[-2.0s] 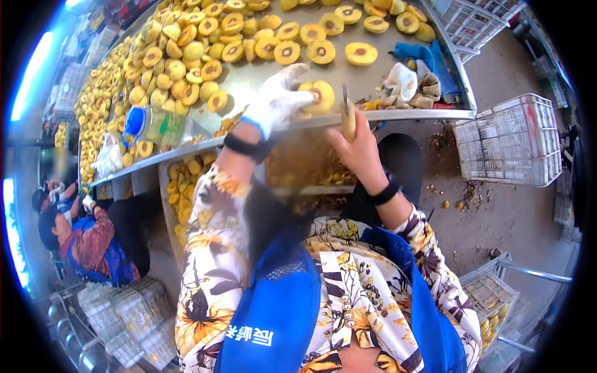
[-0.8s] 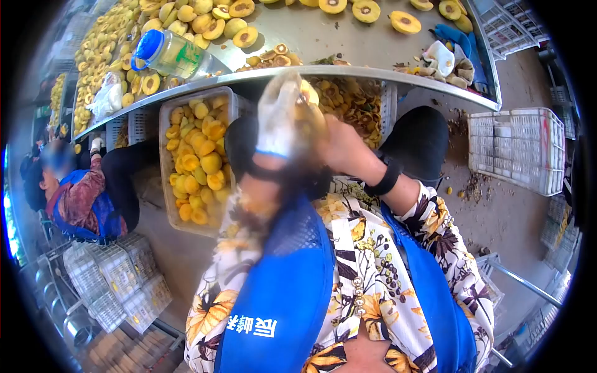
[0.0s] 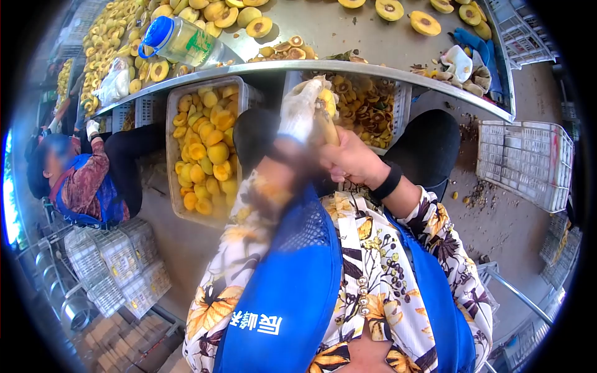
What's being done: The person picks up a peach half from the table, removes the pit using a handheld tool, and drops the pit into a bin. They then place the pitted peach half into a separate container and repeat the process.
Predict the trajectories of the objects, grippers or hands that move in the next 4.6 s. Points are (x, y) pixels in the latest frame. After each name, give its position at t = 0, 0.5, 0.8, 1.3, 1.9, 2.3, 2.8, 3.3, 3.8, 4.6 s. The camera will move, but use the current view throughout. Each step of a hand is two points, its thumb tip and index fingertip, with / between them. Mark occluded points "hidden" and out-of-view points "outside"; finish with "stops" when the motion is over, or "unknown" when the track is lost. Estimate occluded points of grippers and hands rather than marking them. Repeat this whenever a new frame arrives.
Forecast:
wooden-handled pitting tool: (327, 129) (325, 116) (341, 130) (365, 103) (322, 95) (328, 109) (324, 118) (326, 127) (340, 112) (400, 45)
yellow peach half: (326, 103) (298, 97) (186, 103) hidden hidden hidden hidden hidden hidden hidden
yellow peach half: (259, 27) (259, 27) (259, 27) (249, 14) (311, 85) (306, 89) (320, 95) (323, 101) hidden hidden
yellow peach half: (352, 2) (352, 2) (352, 2) (352, 2) (352, 2) (352, 2) (352, 2) (352, 2) (352, 2) (376, 51)
left hand: (320, 83)/(329, 83) (281, 80)/(298, 84) (205, 101)/(193, 100) (291, 29)/(284, 18) (286, 76)/(306, 67) (278, 75)/(303, 72) (304, 77)/(316, 78) (303, 76)/(321, 85) (261, 33)/(245, 24) (382, 71)/(374, 21)
right hand: (322, 153)/(319, 145) (322, 144)/(316, 134) (344, 142)/(349, 130) (354, 118)/(357, 103) (312, 105)/(317, 98) (322, 125)/(336, 121) (323, 137)/(325, 131) (321, 151)/(319, 148) (339, 129)/(342, 131) (386, 55)/(378, 51)

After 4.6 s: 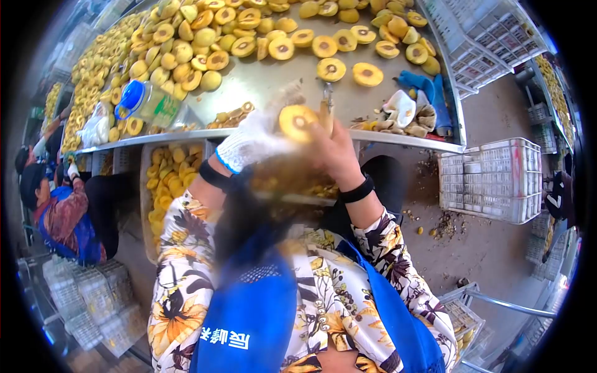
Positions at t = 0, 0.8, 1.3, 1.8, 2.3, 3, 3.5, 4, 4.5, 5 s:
wooden-handled pitting tool: (326, 110) (278, 174) (281, 176) (274, 196) (271, 189) hidden hidden (292, 149) (289, 160) (284, 158)
yellow peach half: (298, 123) (269, 156) (272, 160) (279, 171) (263, 160) hidden hidden hidden hidden hidden
yellow peach half: (331, 70) (331, 70) (331, 70) (331, 70) (331, 70) (327, 68) (302, 54) (250, 156) (271, 175) (247, 171)
left hand: (301, 143)/(300, 93) (257, 149)/(264, 140) (256, 138)/(272, 142) (267, 149)/(277, 151) (245, 145)/(265, 141) (160, 202)/(157, 200) (209, 167)/(216, 156) (217, 143)/(247, 136) (229, 174)/(259, 156) (221, 153)/(247, 153)
right hand: (311, 123)/(308, 118) (280, 193)/(289, 189) (278, 197)/(283, 188) (265, 214)/(265, 217) (267, 208)/(262, 206) (323, 72)/(332, 65) (296, 74)/(309, 70) (277, 162)/(285, 148) (279, 174)/(269, 161) (270, 172)/(276, 158)

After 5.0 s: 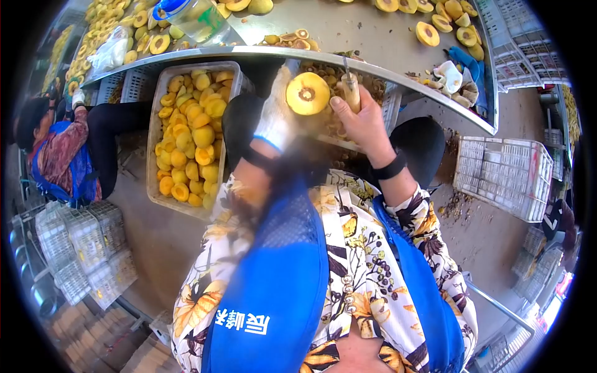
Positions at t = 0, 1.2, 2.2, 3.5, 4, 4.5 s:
wooden-handled pitting tool: (351, 90) (317, 112) (308, 126) (309, 133) (326, 112) (305, 89)
yellow peach half: (308, 93) (304, 94) (307, 104) (314, 111) (265, 94) (285, 90)
left hand: (283, 66)/(313, 74) (272, 68)/(304, 77) (294, 79)/(302, 80) (307, 83)/(315, 85) (237, 79)/(263, 80) (266, 80)/(283, 78)
right hand: (332, 101)/(339, 89) (319, 133)/(324, 129) (305, 146)/(305, 143) (302, 157)/(300, 150) (317, 125)/(321, 120) (290, 110)/(295, 93)

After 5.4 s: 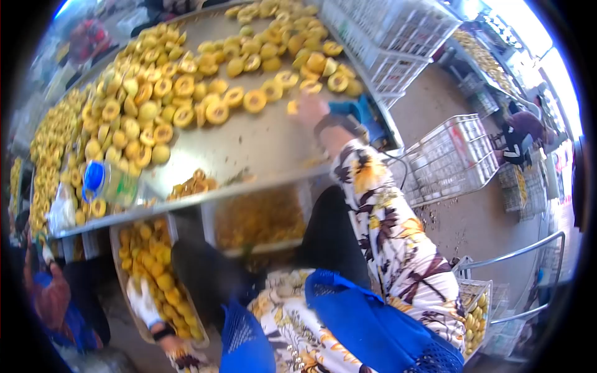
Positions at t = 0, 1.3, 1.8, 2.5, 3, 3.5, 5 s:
wooden-handled pitting tool: hidden (239, 228) (232, 233) (231, 235) (232, 170) (237, 111) (236, 229)
yellow peach half: (295, 108) (228, 214) (220, 217) (180, 230) hidden hidden hidden
yellow peach half: (255, 101) (255, 101) (255, 101) (255, 101) (252, 101) (232, 123) (224, 213)
left hand: (143, 280)/(132, 277) (202, 206)/(216, 199) (203, 210)/(205, 207) (156, 226)/(174, 223) (142, 274)/(135, 270) (183, 208)/(180, 194) (203, 216)/(210, 206)
right hand: (290, 115)/(303, 99) (243, 242)/(254, 234) (234, 248)/(239, 244) (239, 252)/(236, 256) (245, 118)/(256, 92) (224, 129)/(233, 124) (243, 248)/(249, 238)

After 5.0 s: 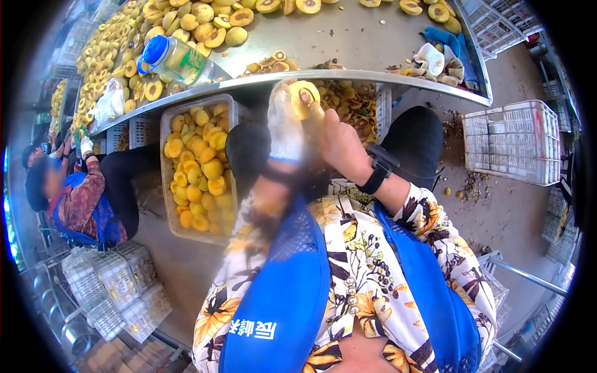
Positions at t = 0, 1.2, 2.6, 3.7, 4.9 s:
wooden-handled pitting tool: (316, 113) (315, 126) (312, 128) (304, 99) (239, 143)
yellow peach half: (303, 97) (310, 101) (285, 115) (220, 144) (157, 195)
left hand: (283, 89)/(293, 81) (298, 88)/(303, 83) (264, 101)/(286, 102) (196, 145)/(212, 135) (158, 199)/(151, 195)
right hand: (320, 135)/(329, 126) (316, 141)/(315, 138) (300, 138)/(308, 134) (298, 113)/(309, 110) (237, 154)/(237, 144)

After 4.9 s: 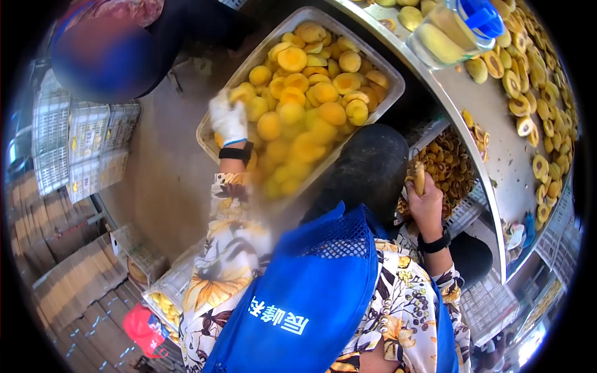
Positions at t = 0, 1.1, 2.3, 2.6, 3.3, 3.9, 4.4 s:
wooden-handled pitting tool: (420, 178) (414, 176) (422, 173) (417, 173) (420, 188) (426, 192) (428, 192)
left hand: (237, 102)/(231, 90) (297, 16)/(305, 26) (302, 45)/(309, 37) (313, 42)/(303, 24) (282, 54)/(273, 40) (331, 54)/(335, 45) (334, 44)/(330, 37)
right hand: (410, 183)/(415, 172) (406, 183)/(409, 176) (409, 178)/(413, 169) (407, 178)/(410, 170) (411, 194)/(416, 189) (415, 195)/(421, 190) (417, 197)/(423, 188)

